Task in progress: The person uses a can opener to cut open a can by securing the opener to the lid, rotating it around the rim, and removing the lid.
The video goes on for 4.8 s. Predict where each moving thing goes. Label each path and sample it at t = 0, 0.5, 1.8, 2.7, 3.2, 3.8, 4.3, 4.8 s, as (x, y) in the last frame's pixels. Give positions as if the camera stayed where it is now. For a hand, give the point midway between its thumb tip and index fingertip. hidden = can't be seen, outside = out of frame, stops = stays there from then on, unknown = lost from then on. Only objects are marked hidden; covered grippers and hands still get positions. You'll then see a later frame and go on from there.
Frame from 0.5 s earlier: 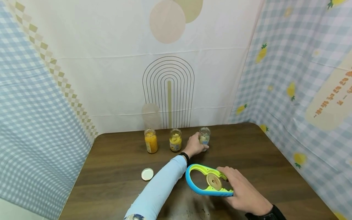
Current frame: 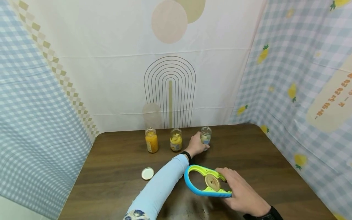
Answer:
blue and green jar opener: (208, 182) (214, 179) (208, 184) (203, 189) (200, 188) (215, 176) (216, 172) (218, 168)
gold jar lid with white inside: (212, 182) (218, 180) (212, 184) (207, 189) (206, 187) (192, 182) (193, 183) (202, 183)
left hand: (207, 140) (201, 150) (198, 185) (212, 183) (210, 181) (199, 181) (201, 183) (206, 185)
right hand: (218, 182) (222, 179) (218, 184) (211, 186) (209, 185) (223, 175) (228, 175) (226, 171)

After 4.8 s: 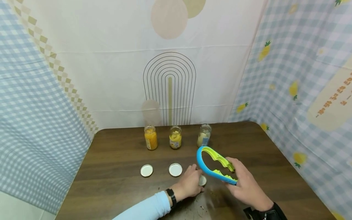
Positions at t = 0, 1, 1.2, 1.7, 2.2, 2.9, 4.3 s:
blue and green jar opener: (217, 166) (216, 168) (215, 169) (215, 169) (213, 172) (213, 171) (240, 170)
gold jar lid with white inside: (201, 181) (206, 168) stops
left hand: (205, 183) (209, 169) (209, 168) (202, 168) (180, 180) (182, 187) (173, 185)
right hand: (225, 170) (225, 171) (224, 171) (226, 173) (223, 175) (224, 175) (246, 185)

